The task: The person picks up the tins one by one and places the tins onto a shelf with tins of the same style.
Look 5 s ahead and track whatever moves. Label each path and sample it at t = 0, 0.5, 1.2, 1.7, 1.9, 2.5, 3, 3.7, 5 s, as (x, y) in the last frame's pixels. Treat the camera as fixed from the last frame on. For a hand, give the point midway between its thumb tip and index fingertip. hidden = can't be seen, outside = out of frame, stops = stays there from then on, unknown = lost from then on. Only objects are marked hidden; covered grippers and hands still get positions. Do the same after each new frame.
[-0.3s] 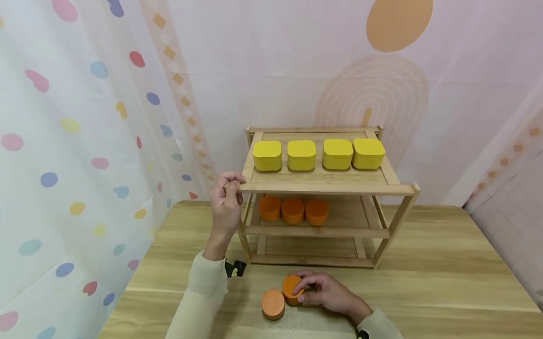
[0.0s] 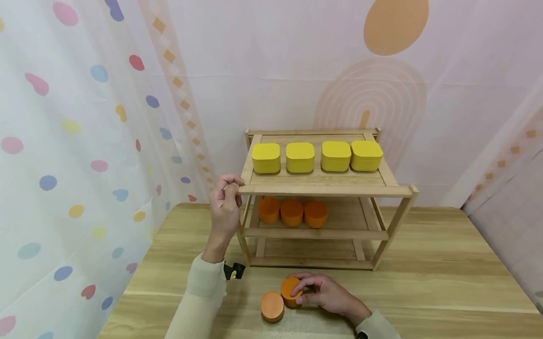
round orange tin: (292, 291) (292, 291) (300, 279) (307, 268) (311, 263) (317, 256) (333, 239) (342, 219) (340, 216)
right hand: (283, 295) (283, 292) (292, 286) (299, 274) (303, 271) (310, 264) (325, 248) (330, 226) (328, 222)

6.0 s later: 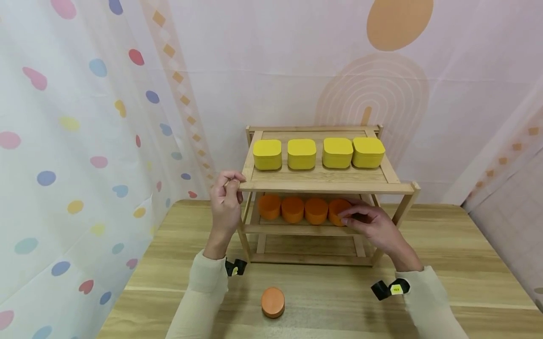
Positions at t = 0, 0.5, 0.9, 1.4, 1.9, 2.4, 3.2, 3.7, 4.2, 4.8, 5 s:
right hand: (329, 218) (332, 217) (336, 221) (317, 243) (293, 268) (274, 289) (265, 304) stops

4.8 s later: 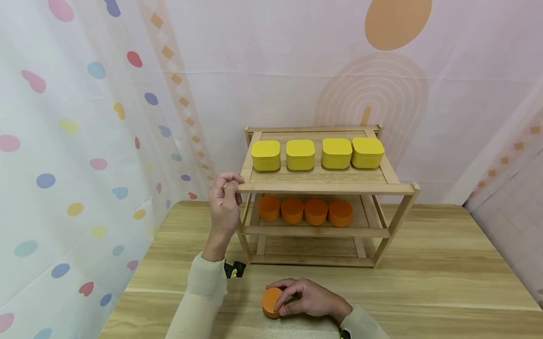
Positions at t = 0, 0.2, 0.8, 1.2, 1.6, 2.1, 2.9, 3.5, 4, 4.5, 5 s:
round orange tin: (273, 302) (273, 302) (274, 302) (275, 301) (281, 297) (292, 287) (323, 267) (348, 244) (360, 232) (370, 223) (367, 213)
right hand: (266, 308) (266, 308) (266, 305) (266, 301) (272, 295) (284, 286) (314, 270) (337, 249) (348, 236) (355, 226) (350, 217)

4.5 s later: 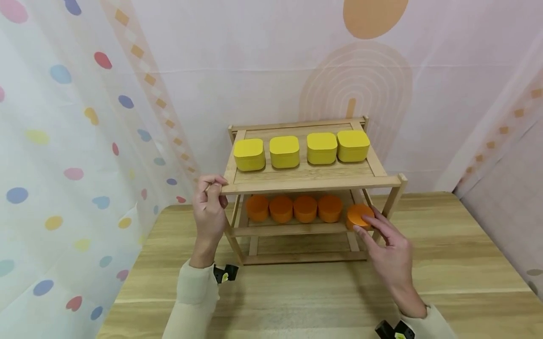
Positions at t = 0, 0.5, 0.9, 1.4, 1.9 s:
round orange tin: (360, 218) (357, 209) (355, 207) (354, 206) hidden
right hand: (345, 222) (340, 213) (338, 209) (336, 208) unknown

